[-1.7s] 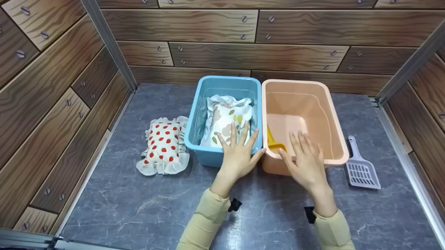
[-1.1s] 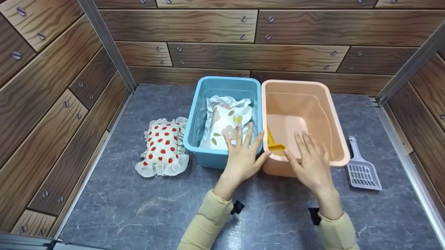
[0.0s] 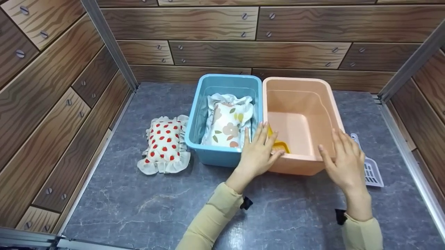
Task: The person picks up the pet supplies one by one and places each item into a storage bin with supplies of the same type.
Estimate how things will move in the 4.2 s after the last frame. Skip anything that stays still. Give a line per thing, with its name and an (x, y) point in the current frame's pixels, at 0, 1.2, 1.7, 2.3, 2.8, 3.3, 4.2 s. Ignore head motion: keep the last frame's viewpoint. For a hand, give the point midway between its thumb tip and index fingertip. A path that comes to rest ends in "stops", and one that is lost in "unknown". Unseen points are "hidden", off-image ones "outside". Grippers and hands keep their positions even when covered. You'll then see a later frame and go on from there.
right hand: (330, 140) (366, 144) (374, 144) (375, 143) (373, 143) (367, 142) (362, 146)

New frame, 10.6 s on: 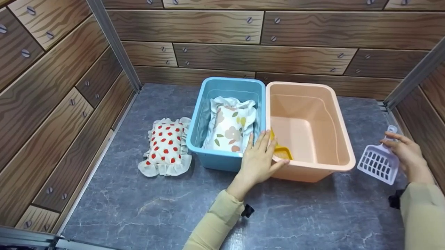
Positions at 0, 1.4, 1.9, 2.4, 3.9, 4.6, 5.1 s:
lavender slotted litter scoop: (380, 159) hidden (385, 147) (383, 143) (371, 127) (361, 122) (357, 118)

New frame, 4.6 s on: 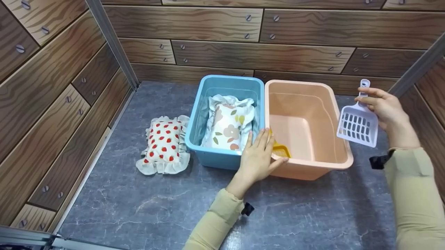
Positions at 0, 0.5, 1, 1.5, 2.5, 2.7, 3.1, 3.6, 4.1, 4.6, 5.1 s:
lavender slotted litter scoop: (359, 120) (355, 116) (350, 113) (343, 111) (332, 105) (329, 105) (324, 104) (319, 106) (314, 108) (310, 111) (304, 114)
right hand: (359, 98) (355, 95) (350, 91) (343, 89) (331, 84) (328, 84) (322, 83) (318, 85) (313, 88) (309, 91) (303, 94)

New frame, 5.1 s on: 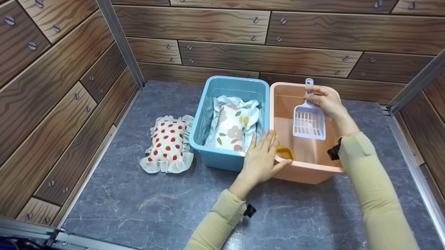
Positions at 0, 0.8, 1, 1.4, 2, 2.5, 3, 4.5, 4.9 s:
lavender slotted litter scoop: (309, 117) (303, 122) (302, 123) (298, 126) (296, 129) (294, 132) (292, 135) (289, 145) (288, 147)
right hand: (309, 97) (301, 103) (299, 105) (296, 107) (294, 111) (290, 115) (289, 119) (285, 132) (284, 134)

